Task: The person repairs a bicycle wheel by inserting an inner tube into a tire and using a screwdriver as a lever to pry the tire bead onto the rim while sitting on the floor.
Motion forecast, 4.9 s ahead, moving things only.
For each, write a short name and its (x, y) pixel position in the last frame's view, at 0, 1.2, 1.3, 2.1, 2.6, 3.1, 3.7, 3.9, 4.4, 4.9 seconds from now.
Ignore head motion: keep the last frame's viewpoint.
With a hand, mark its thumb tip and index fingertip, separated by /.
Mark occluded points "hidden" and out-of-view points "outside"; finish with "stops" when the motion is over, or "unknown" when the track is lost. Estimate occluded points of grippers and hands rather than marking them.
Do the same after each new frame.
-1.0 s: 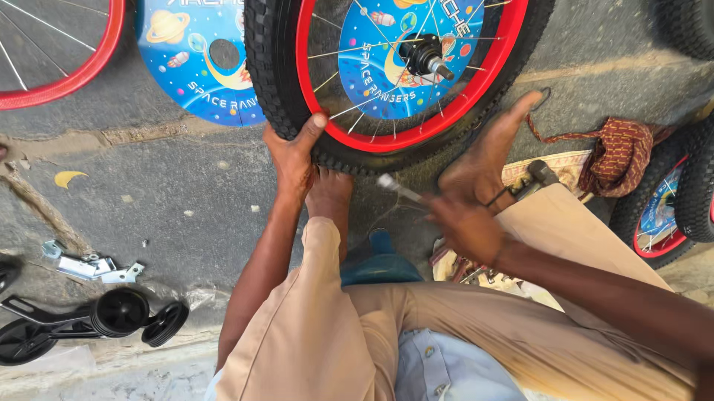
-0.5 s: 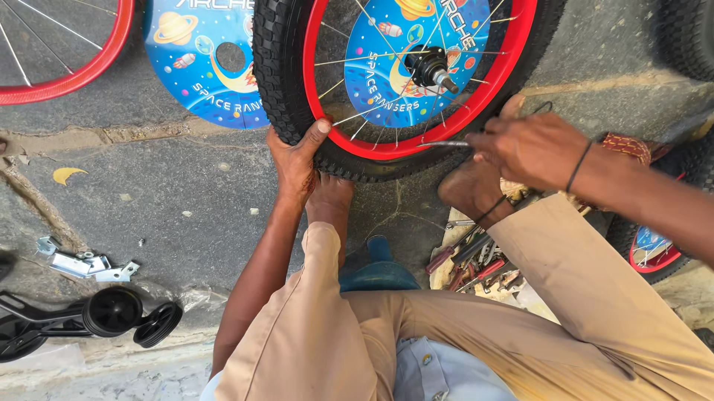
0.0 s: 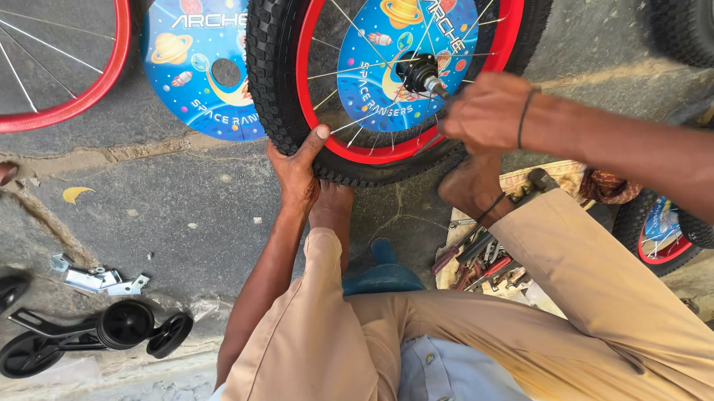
red-rimmed wheel with black tire and blue disc: (402, 65) (337, 45) (337, 48) (601, 58) (555, 59) (514, 49) (464, 84) (454, 75) (406, 77) (472, 67)
slim metal lever tool: (431, 143) (382, 212) (372, 222) hidden hidden hidden hidden hidden hidden hidden
left hand: (325, 128)/(311, 113) (240, 105)/(216, 75) (252, 123)/(226, 94) (606, 61)/outside (501, 168)/(476, 100) (570, 117)/(479, 74) (476, 77)/(372, 60) (468, 80)/(344, 69) (403, 76)/(265, 85) (428, 92)/outside
right hand: (475, 138)/(473, 131) (395, 219)/(401, 203) (384, 226)/(390, 207) (447, 292)/(455, 267) (514, 57)/(496, 41) (433, 21)/(424, 54) (390, 65)/(374, 74) (369, 75)/(355, 46) (340, 55)/(297, 35) (378, 73)/(383, 30)

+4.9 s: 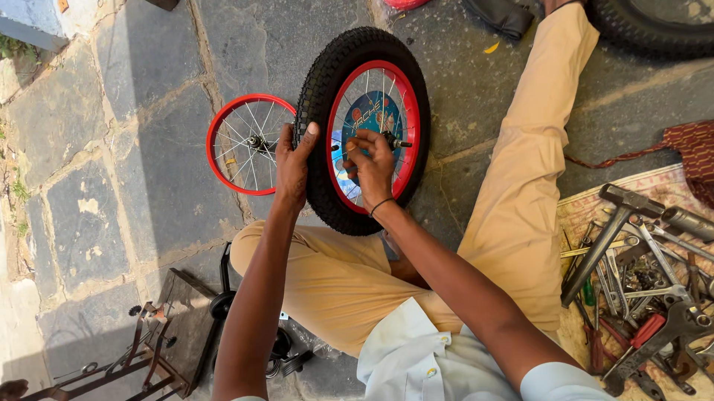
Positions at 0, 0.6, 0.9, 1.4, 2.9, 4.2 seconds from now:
red-rimmed wheel with black tire and blue disc: (364, 131) (376, 133) (384, 130) (386, 132) (391, 138) (390, 131)
left hand: (312, 125)/(309, 124) (337, 132)/(337, 132) (345, 129)/(343, 130) (352, 127)/(347, 128) (363, 126)/(339, 128) (360, 121)/(335, 126)
right hand: (351, 148)/(355, 137) (360, 142)/(350, 149) (364, 137)/(357, 147) (366, 137)/(361, 148) (363, 132)/(357, 145) (358, 132)/(360, 139)

